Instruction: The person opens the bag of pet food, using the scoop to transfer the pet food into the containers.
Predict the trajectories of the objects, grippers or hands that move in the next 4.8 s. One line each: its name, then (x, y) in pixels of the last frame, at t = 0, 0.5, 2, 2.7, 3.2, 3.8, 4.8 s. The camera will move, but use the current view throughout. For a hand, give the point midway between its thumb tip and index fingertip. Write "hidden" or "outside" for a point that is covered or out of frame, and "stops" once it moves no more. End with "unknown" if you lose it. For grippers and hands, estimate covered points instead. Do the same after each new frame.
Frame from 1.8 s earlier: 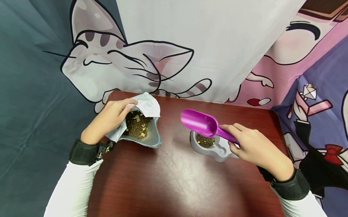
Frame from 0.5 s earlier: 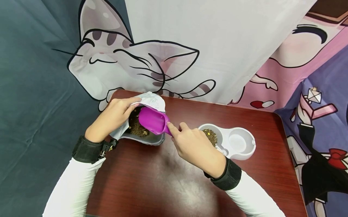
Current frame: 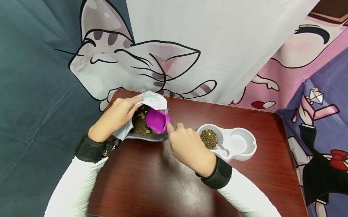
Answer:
purple plastic scoop: (159, 122) (155, 123) (145, 120) (145, 120) (148, 120) (154, 126) (165, 130)
right hand: (165, 129) (159, 135) (145, 123) (144, 123) (150, 125) (162, 136) (178, 142)

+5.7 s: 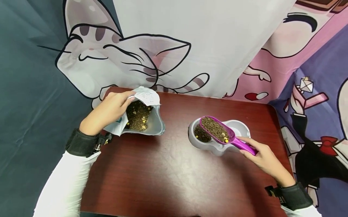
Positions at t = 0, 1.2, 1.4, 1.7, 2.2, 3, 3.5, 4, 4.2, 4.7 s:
purple plastic scoop: (223, 133) (249, 139) (249, 139) (248, 138) (248, 137) (250, 133) (252, 129) (257, 121) (254, 119) (260, 123)
right hand: (236, 146) (260, 147) (260, 146) (259, 144) (259, 142) (260, 137) (266, 133) (269, 133) (266, 134) (261, 137)

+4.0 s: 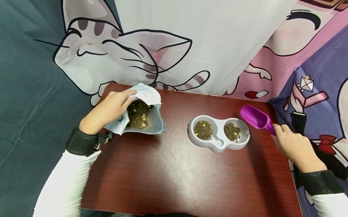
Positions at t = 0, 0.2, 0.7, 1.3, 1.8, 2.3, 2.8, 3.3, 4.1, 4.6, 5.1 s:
purple plastic scoop: (258, 119) (256, 118) (260, 121) (261, 127) (261, 129) (260, 129) stops
left hand: (132, 96) (133, 95) (133, 96) (133, 96) (133, 96) (133, 96) (131, 95) (128, 96) (126, 96) (124, 110) (126, 123)
right hand: (269, 131) (266, 132) (261, 135) (256, 139) (252, 143) (251, 143) (263, 136) (208, 103) (149, 101) (149, 100) (155, 99)

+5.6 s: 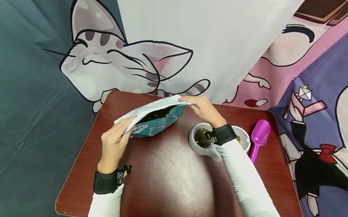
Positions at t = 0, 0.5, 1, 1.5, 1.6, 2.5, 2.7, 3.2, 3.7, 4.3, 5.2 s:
teal and white pet food bag: (152, 118) (159, 119) (157, 117) (159, 123) (158, 124) (158, 128) stops
left hand: (130, 123) (128, 107) (124, 110) (123, 117) stops
right hand: (178, 102) (185, 99) (187, 100) (191, 110) (191, 110) unknown

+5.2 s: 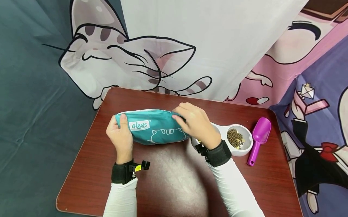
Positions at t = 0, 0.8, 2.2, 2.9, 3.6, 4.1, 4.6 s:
left hand: (122, 115) (138, 112) (137, 112) (137, 111) (157, 112) (158, 112) (147, 114)
right hand: (169, 115) (169, 114) (185, 114) (170, 112) (168, 112) (163, 111) (158, 111)

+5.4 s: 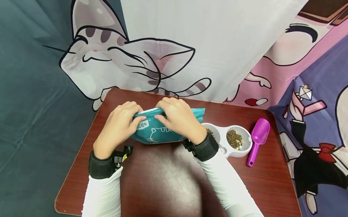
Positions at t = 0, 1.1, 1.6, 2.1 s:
teal and white pet food bag: (160, 126) (160, 125) (161, 125) (161, 117)
left hand: (140, 117) (134, 112) (130, 126) (134, 118)
right hand: (152, 113) (171, 101) (191, 122) (188, 116)

